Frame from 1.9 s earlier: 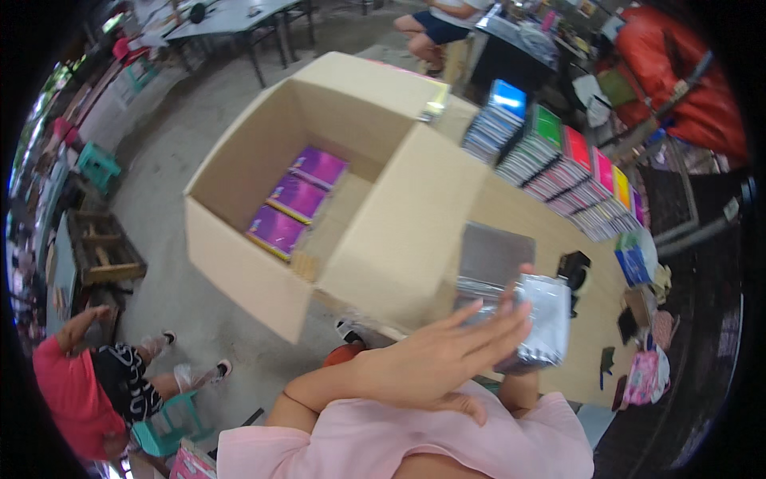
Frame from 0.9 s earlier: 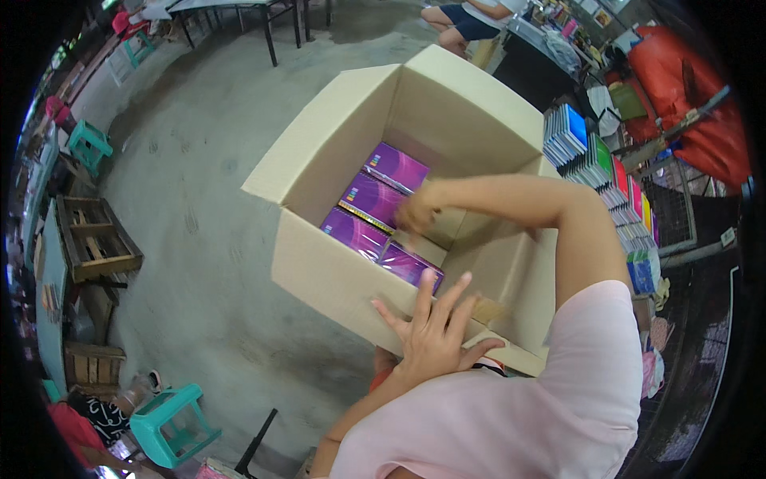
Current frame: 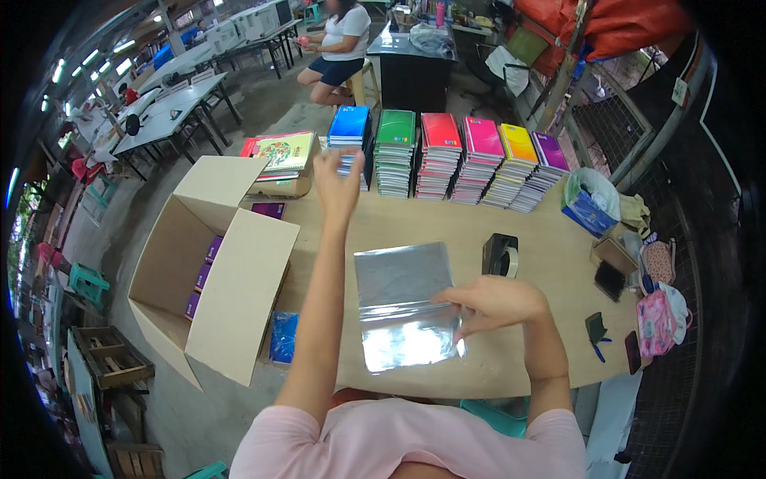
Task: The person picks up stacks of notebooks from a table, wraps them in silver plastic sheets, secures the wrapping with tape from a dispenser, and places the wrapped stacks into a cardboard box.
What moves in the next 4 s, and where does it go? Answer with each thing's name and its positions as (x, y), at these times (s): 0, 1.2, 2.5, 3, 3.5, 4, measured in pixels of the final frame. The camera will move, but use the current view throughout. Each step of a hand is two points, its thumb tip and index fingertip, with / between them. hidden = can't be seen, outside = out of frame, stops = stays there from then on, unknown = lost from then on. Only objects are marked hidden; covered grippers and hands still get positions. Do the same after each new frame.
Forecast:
bundle of assorted-colour spiral notebooks: (349, 122) (357, 187) (407, 224) (412, 226) stops
left hand: (359, 160)/(354, 153) (329, 180)/(345, 174) (390, 209)/(405, 211) (400, 220)/(409, 219) (407, 216)/(416, 215) (394, 212)/(414, 211)
right hand: (456, 342)/(438, 302) (403, 122)/(416, 116) (473, 159)/(458, 143) (438, 149)/(431, 132) (444, 155)/(438, 143) (443, 197)/(428, 190)

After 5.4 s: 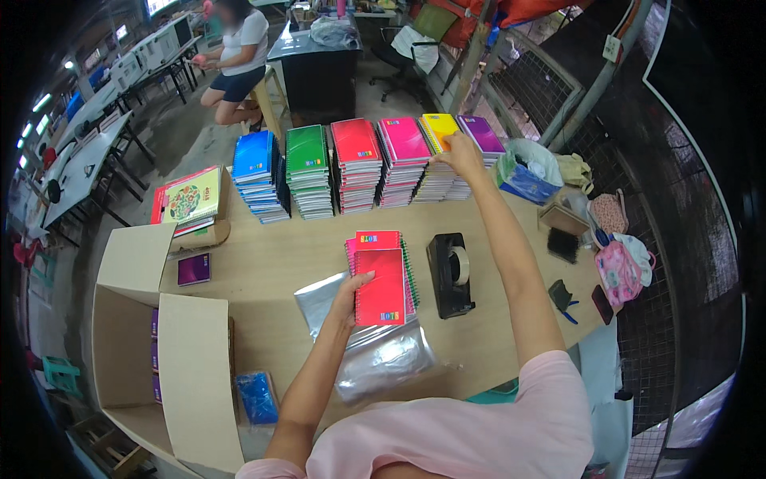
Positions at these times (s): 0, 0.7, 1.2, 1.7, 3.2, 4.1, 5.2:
bundle of assorted-colour spiral notebooks: (381, 279) (371, 263) (383, 276) (363, 292) (376, 326) stops
left hand: (369, 271)/(380, 268) (360, 251)/(366, 243) (372, 280)/(381, 264) (359, 290)/(360, 276) (384, 344)/(357, 301) (389, 350)/(360, 305) (377, 344)/(350, 323)
right hand: (434, 160)/(447, 146) (460, 130)/(459, 107) (464, 138)/(462, 140) (476, 155)/(472, 146) (371, 354)/(395, 298) (373, 349)/(389, 300) (384, 331)/(392, 291)

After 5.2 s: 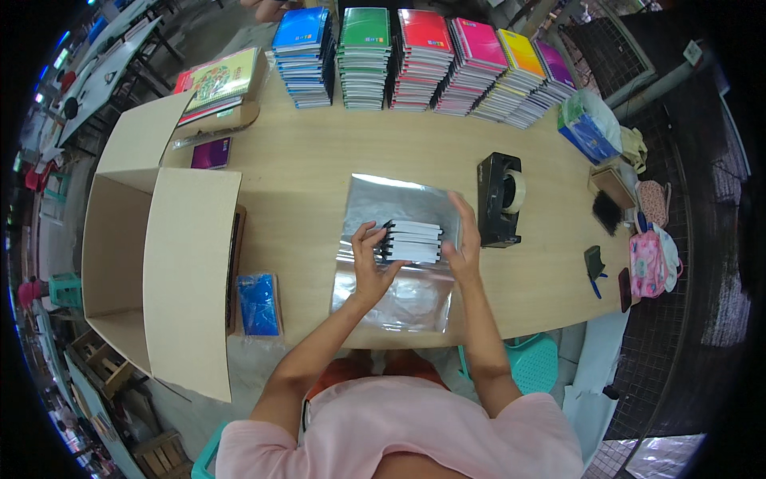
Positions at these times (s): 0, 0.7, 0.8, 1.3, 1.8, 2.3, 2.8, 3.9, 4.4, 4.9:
bundle of assorted-colour spiral notebooks: (412, 242) (393, 232) (397, 225) (419, 230) (417, 239) (435, 258) (409, 248) stops
left hand: (409, 260)/(384, 228) (361, 236)/(374, 215) (357, 230)/(374, 207) (426, 266)/(400, 199) (421, 264)/(401, 218) (373, 276)/(354, 217) (370, 286)/(354, 220) (374, 292)/(370, 279) (390, 298)/(388, 287) (394, 286)/(378, 279)
right hand: (427, 244)/(443, 200) (445, 203)/(447, 184) (438, 229)/(442, 206) (412, 246)/(444, 205) (417, 242)/(431, 220) (429, 247)/(439, 219) (387, 246)/(402, 220) (438, 283)/(444, 278) (423, 303)/(428, 291) (428, 324)/(429, 309)

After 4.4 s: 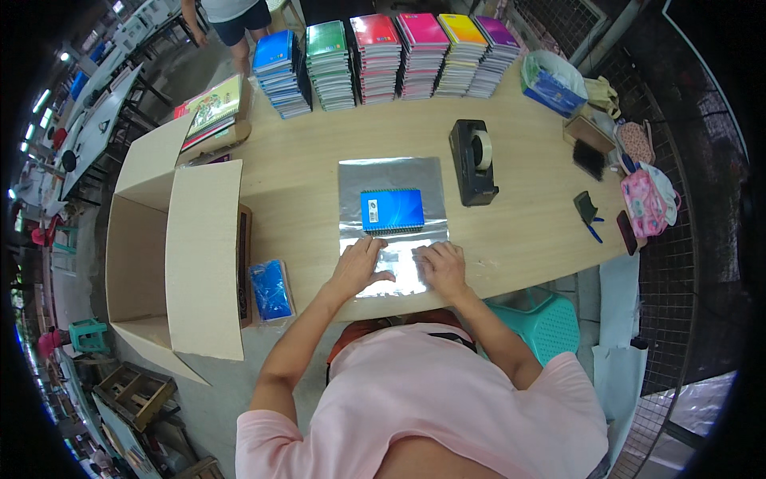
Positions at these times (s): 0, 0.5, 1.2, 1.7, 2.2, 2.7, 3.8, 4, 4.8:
clear silvery plastic wrapping sheet: (393, 236) (391, 237) (391, 221) (384, 210) stops
left hand: (385, 265)/(381, 255) (385, 252)/(371, 250) (354, 211)/(352, 200) (416, 258)/(414, 221) (413, 267)/(416, 232) (415, 267)/(417, 234) (417, 256)/(407, 223) (416, 254)/(408, 223) (411, 253)/(405, 218)
right hand: (417, 266)/(418, 253) (424, 282)/(422, 267) (432, 216)/(434, 211) (422, 180)/(430, 175) (376, 183)/(398, 197) (406, 176)/(404, 174) (397, 169)/(394, 165) (401, 175)/(395, 171) (398, 179)/(396, 181)

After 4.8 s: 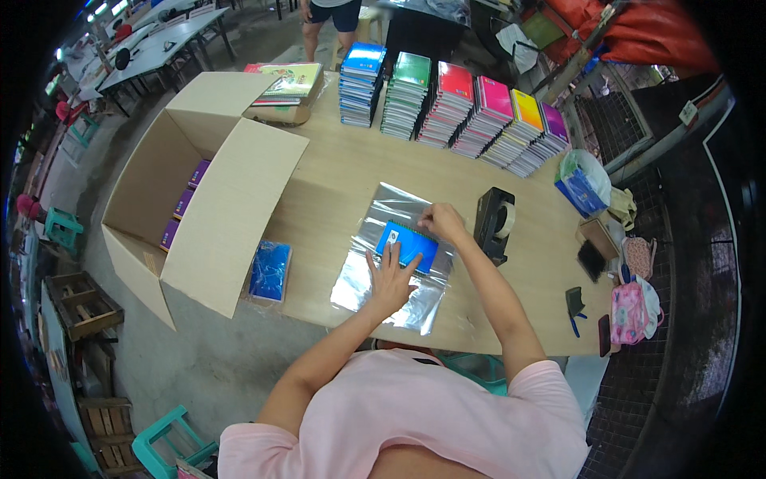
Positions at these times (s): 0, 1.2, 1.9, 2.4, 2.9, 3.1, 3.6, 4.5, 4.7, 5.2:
bundle of assorted-colour spiral notebooks: (407, 247) (407, 247) (407, 247) (407, 247) (407, 247) (407, 247) (407, 247) (411, 246) (414, 239) (433, 238)
clear silvery plastic wrapping sheet: (403, 243) (404, 244) (411, 243) (413, 244) (409, 245) (413, 245) (408, 245) (410, 246) (414, 237) (433, 238)
left hand: (414, 287)/(423, 255) (413, 273)/(410, 245) (394, 285)/(405, 266) (393, 261)/(401, 241) (398, 263)/(404, 247) (397, 263)/(403, 246) (398, 263)/(402, 247) (398, 268)/(394, 263) (425, 266)/(397, 239) (410, 271)/(394, 235)
right hand: (428, 219)/(425, 220) (413, 248)/(412, 247) (412, 263)/(414, 240) (409, 268)/(411, 246) (499, 253)/(500, 253) (502, 245)/(501, 252) (458, 257)/(455, 251) (416, 252)/(420, 209) (415, 254)/(430, 212) (444, 264)/(463, 226)

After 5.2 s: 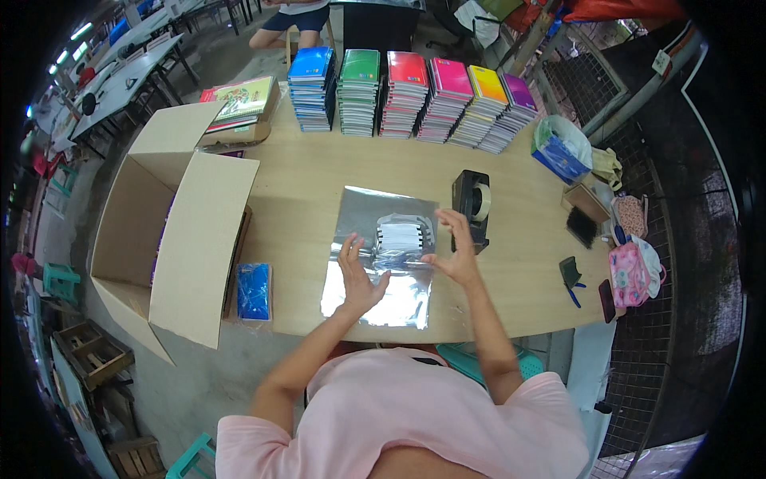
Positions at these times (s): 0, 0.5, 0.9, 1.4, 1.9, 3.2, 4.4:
left hand: (387, 272)/(362, 240) (365, 266)/(403, 249) (371, 267)/(407, 249) (403, 202)/(378, 161) (401, 258)/(396, 224) (396, 244)/(390, 217) (394, 247)/(394, 242)
right hand: (418, 260)/(430, 218) (416, 236)/(416, 234) (400, 243)/(399, 204) (397, 242)/(409, 191) (395, 242)/(405, 193) (403, 237)/(401, 215) (437, 248)/(434, 253)

